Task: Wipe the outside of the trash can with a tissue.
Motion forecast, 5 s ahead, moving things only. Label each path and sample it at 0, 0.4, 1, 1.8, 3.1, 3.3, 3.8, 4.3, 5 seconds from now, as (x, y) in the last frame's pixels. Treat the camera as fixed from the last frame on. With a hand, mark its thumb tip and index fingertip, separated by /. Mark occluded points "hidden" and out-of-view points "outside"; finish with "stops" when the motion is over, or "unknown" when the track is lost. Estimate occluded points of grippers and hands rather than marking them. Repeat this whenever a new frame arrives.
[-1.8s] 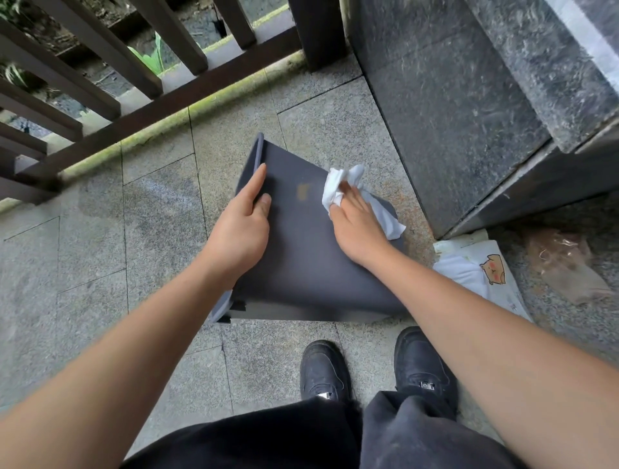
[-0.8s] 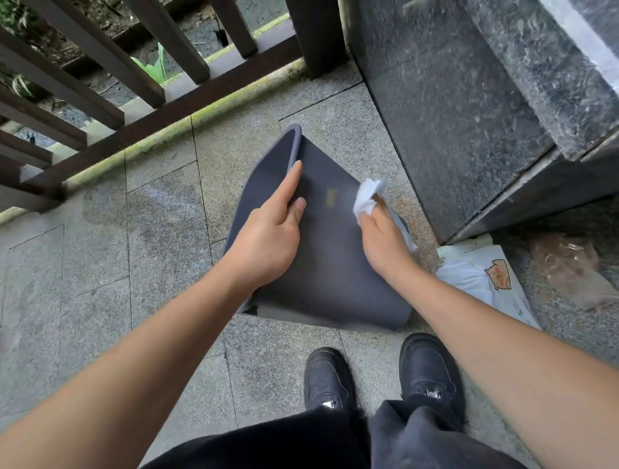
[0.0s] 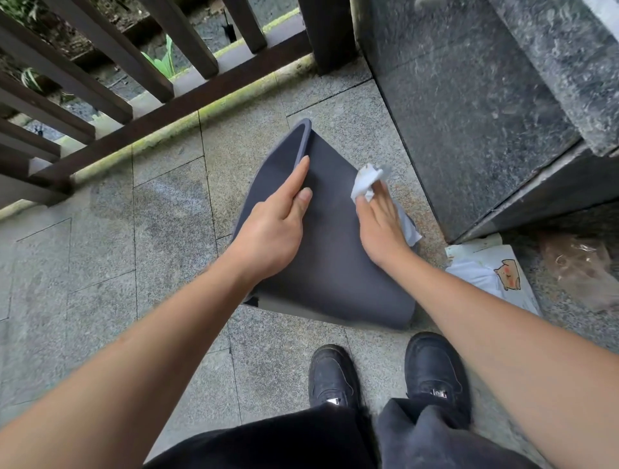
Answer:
gray plastic trash can: (324, 235) (321, 234) (327, 236) (329, 238) (340, 216) (346, 225) (329, 247) (316, 258) (323, 253)
white tissue: (375, 191) (344, 195) (412, 230) (396, 203) (430, 219) (429, 206) (448, 170) (411, 189) (422, 177)
left hand: (306, 188)/(306, 153) (311, 200)/(313, 166) (311, 193)/(314, 159) (322, 198)/(324, 164) (326, 208)/(327, 131) (321, 235)/(328, 141) (303, 249)/(319, 167) (292, 214)/(278, 140) (267, 186)/(254, 161)
right hand: (363, 199)/(368, 181) (304, 236)/(308, 194) (401, 242)/(401, 227) (388, 209)/(391, 193) (414, 238)/(411, 214) (418, 231)/(418, 203) (442, 183)/(430, 178) (406, 201)/(398, 222) (419, 189)/(403, 205)

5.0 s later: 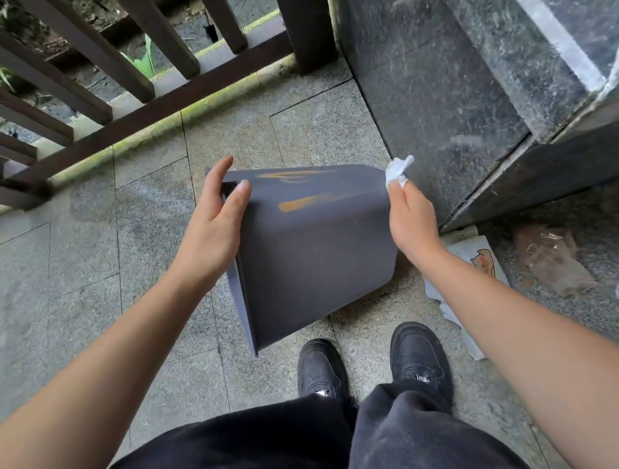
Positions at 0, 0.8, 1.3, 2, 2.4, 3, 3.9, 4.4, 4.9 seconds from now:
gray plastic trash can: (305, 247) (305, 243) (303, 243) (311, 232) (311, 247) (298, 261) (311, 248) (315, 243) (335, 239)
white tissue: (399, 171) (354, 177) (315, 186) (326, 175) (364, 204) (396, 227) (352, 209) (366, 202) (363, 170)
left hand: (246, 181)/(234, 157) (273, 163)/(273, 146) (261, 155)/(264, 143) (280, 155)/(273, 128) (279, 205)/(274, 168) (219, 213)/(204, 180) (279, 180)/(272, 147) (288, 193)/(283, 143) (322, 165)/(325, 113)
right hand: (396, 183)/(382, 198) (343, 193)/(337, 173) (282, 220)/(276, 182) (286, 223)/(284, 195) (347, 236)/(345, 209) (390, 249)/(394, 219) (320, 230)/(318, 191) (351, 211)/(347, 182) (353, 185)/(347, 165)

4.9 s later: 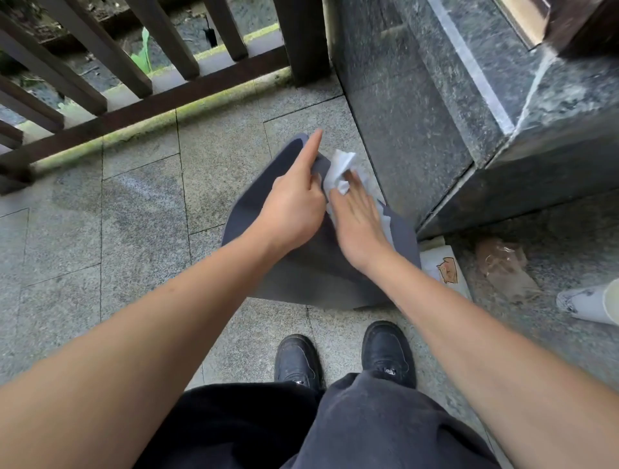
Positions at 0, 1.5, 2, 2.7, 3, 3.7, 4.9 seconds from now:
gray plastic trash can: (319, 237) (284, 241) (289, 241) (319, 230) (309, 227) (291, 246) (275, 289)
white tissue: (346, 179) (332, 231) (359, 237) (367, 175) (366, 227) (366, 253) (350, 258)
left hand: (312, 172)/(317, 127) (264, 191)/(272, 157) (258, 194)/(265, 159) (341, 154)/(348, 124) (324, 172)/(317, 128) (270, 183)/(257, 127) (254, 202)/(255, 181)
right hand: (337, 191)/(333, 173) (310, 277)/(299, 241) (352, 268)/(340, 234) (352, 191)/(359, 166) (344, 255)/(347, 223) (361, 273)/(361, 251) (356, 260)/(351, 284)

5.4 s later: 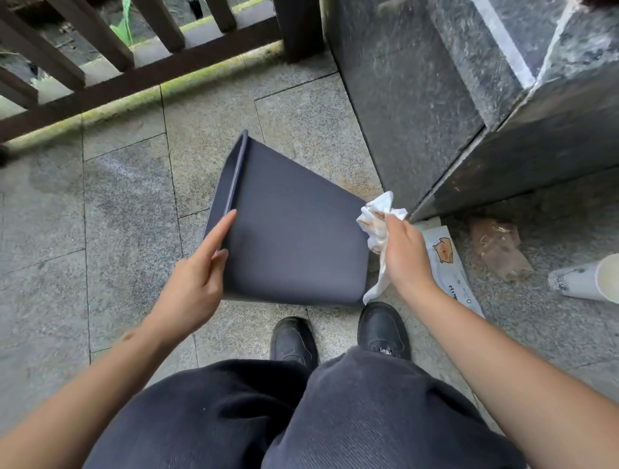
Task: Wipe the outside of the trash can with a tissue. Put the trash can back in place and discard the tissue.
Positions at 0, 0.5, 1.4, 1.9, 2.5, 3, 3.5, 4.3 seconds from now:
gray plastic trash can: (285, 227) (280, 238) (283, 207) (269, 112) (288, 113) (309, 110) (307, 111) (289, 123)
white tissue: (379, 224) (383, 243) (391, 232) (380, 231) (379, 229) (390, 228) (394, 227) (293, 55)
left hand: (226, 254)/(239, 214) (211, 210)/(182, 176) (276, 218)/(278, 165) (309, 109)/(304, 96) (317, 192)/(327, 130) (321, 165)/(346, 125) (310, 176)/(293, 134) (303, 184)/(254, 124)
right hand: (390, 217)/(372, 229) (394, 233)/(379, 236) (406, 221)/(390, 228) (391, 220)/(374, 223) (391, 220)/(375, 222) (404, 217)/(388, 218) (408, 216)/(390, 219) (316, 37)/(295, 17)

